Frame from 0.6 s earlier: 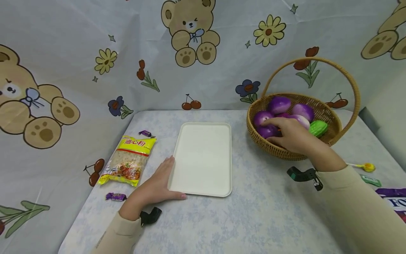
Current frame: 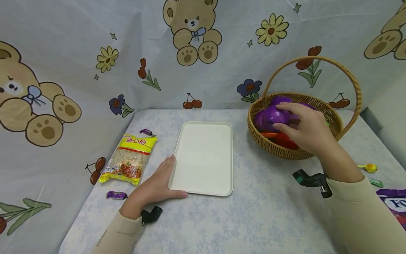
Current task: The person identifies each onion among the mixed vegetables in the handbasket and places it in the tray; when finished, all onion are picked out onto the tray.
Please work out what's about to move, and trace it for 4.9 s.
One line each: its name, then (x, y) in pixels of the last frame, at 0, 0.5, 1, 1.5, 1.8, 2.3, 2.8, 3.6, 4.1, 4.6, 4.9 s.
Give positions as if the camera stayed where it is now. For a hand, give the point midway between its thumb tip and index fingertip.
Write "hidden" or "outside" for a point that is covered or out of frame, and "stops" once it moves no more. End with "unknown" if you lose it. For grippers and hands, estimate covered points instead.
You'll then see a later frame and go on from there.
large purple onion: (275, 119) (238, 146) (225, 166) (224, 177) (225, 170) stops
right hand: (278, 117) (241, 147) (226, 166) (224, 175) (228, 169) (237, 157) (263, 134) (291, 106) (291, 112) (291, 125) (291, 124)

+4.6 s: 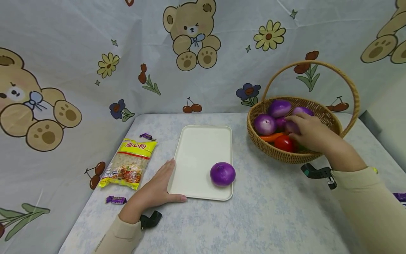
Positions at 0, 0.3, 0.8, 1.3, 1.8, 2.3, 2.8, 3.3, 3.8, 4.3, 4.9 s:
white and purple onion: (292, 128) (292, 128) (278, 122) (241, 131) (221, 145) (221, 148) (220, 151) (223, 153) stops
right hand: (290, 128) (290, 127) (275, 122) (240, 132) (219, 147) (220, 150) (220, 150) (221, 148) (236, 129) (267, 100) (274, 98)

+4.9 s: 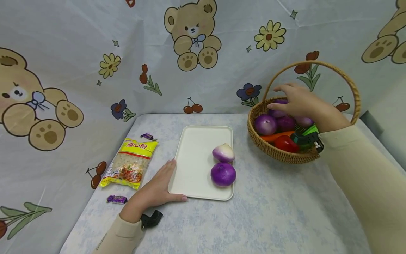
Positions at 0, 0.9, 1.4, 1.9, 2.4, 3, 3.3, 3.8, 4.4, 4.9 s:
dark purple onion: (278, 109) (276, 108) (277, 107) (269, 105) (247, 110) (222, 121) (220, 123) (219, 131) (221, 136) (223, 138)
right hand: (274, 98) (276, 107) (274, 106) (266, 103) (246, 108) (222, 119) (218, 121) (218, 129) (218, 130) (217, 123)

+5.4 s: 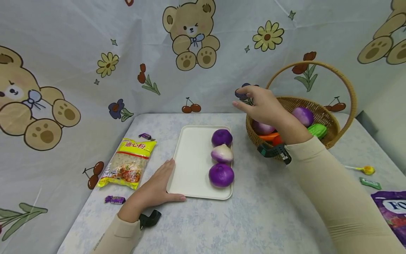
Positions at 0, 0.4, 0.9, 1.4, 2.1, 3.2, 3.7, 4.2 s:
pale purple onion: (263, 127) (263, 127) (263, 127) (264, 123) (264, 121) (210, 144) (196, 168) (194, 174)
right hand: (239, 98) (260, 92) (263, 104) (264, 119) (264, 120) (209, 145) (196, 168) (194, 175)

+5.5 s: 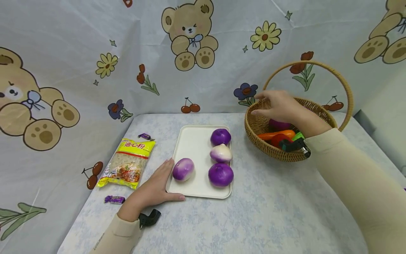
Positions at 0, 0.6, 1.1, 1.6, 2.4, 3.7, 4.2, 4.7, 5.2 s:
small magenta onion: (280, 125) (280, 125) (277, 125) (276, 122) (273, 118) (215, 126) (196, 146) (199, 155) (199, 155)
right hand: (256, 107) (270, 109) (272, 117) (277, 120) (274, 118) (215, 126) (195, 145) (196, 148) (210, 131)

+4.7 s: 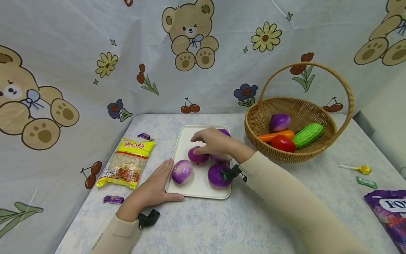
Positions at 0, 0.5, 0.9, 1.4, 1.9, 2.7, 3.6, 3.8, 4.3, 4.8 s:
purple onion with white patch: (280, 122) (280, 122) (280, 122) (280, 122) (280, 122) (277, 120) (224, 116) (208, 126) (200, 137) (200, 138)
right hand: (195, 148) (210, 132) (244, 112) (268, 101) (273, 105) (275, 117) (221, 115) (206, 123) (197, 136) unknown

